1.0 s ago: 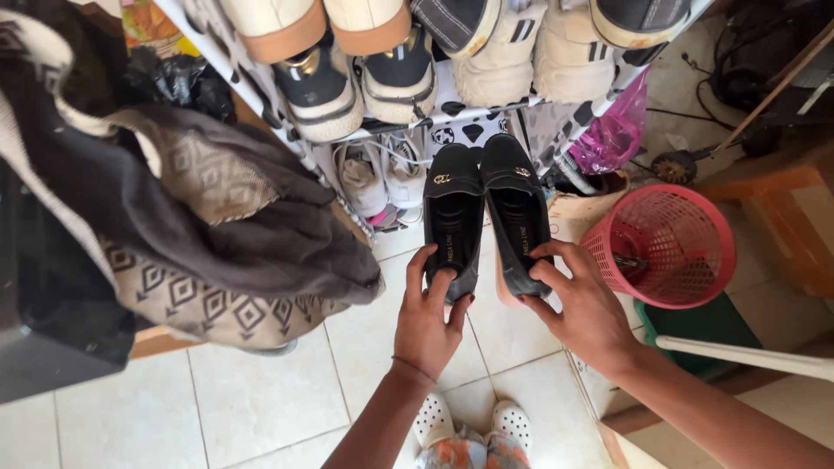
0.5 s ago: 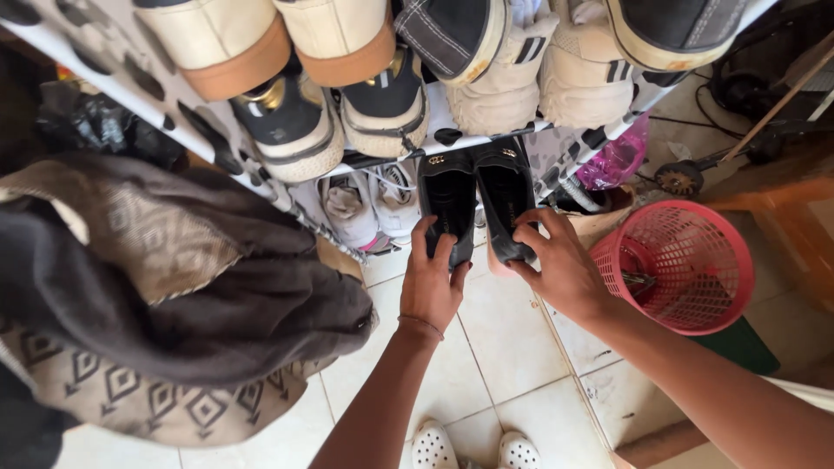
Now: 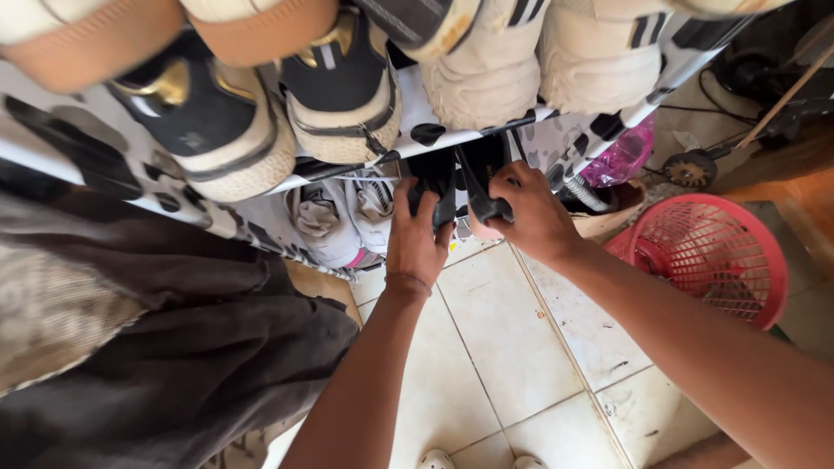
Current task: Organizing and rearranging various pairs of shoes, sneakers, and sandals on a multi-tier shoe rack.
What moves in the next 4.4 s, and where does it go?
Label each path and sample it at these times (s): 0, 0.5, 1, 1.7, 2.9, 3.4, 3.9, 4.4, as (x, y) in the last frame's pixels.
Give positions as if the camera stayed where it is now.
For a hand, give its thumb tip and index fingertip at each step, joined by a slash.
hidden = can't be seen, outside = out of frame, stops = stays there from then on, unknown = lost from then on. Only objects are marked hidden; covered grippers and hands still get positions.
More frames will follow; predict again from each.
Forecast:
black loafer with gold buckle: (431, 182) (432, 178) (431, 163) (427, 165) (433, 167) (426, 197) stops
black loafer with gold buckle: (485, 176) (475, 172) (470, 158) (467, 161) (477, 167) (479, 187) stops
left hand: (453, 226)/(439, 195) (455, 215)/(440, 187) (457, 207)/(432, 177) (438, 200)/(417, 181) (432, 223)/(432, 177) (432, 262)/(423, 200) (408, 287)/(390, 209) (395, 296)/(387, 215)
right hand: (491, 227)/(493, 199) (479, 217)/(484, 194) (476, 201)/(476, 178) (469, 202)/(466, 183) (491, 223)/(475, 174) (514, 237)/(497, 176) (559, 245)/(535, 160) (648, 243)/(608, 133)

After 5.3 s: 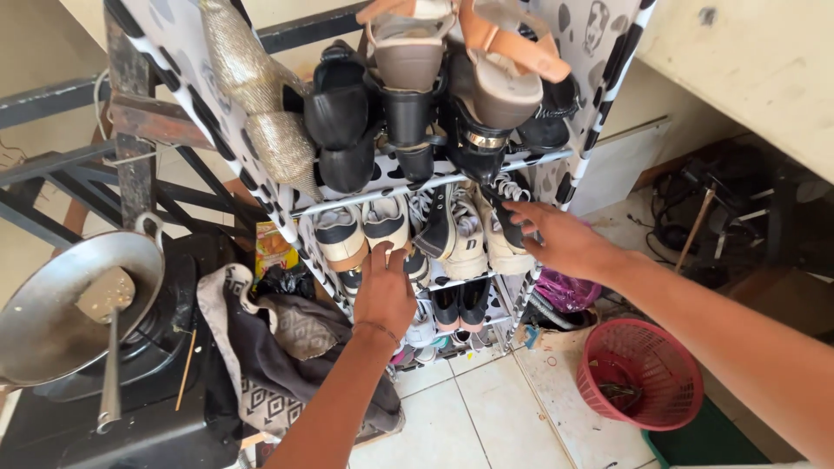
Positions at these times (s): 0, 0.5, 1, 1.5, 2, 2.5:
black canvas sneaker with white laces: (431, 221) (431, 221) (431, 221) (431, 221) (447, 224) (470, 226)
black canvas sneaker with white laces: (508, 211) (508, 211) (508, 211) (508, 211) (517, 201) (525, 196)
left hand: (404, 279)/(404, 253) (383, 236)/(384, 206) (379, 209)/(383, 183) (424, 233)/(430, 219) (442, 244)/(436, 218) (466, 226)/(459, 195)
right hand: (529, 243)/(509, 202) (543, 200)/(519, 149) (540, 179)/(525, 140) (531, 226)/(516, 198) (537, 237)/(523, 204) (536, 219)/(533, 199)

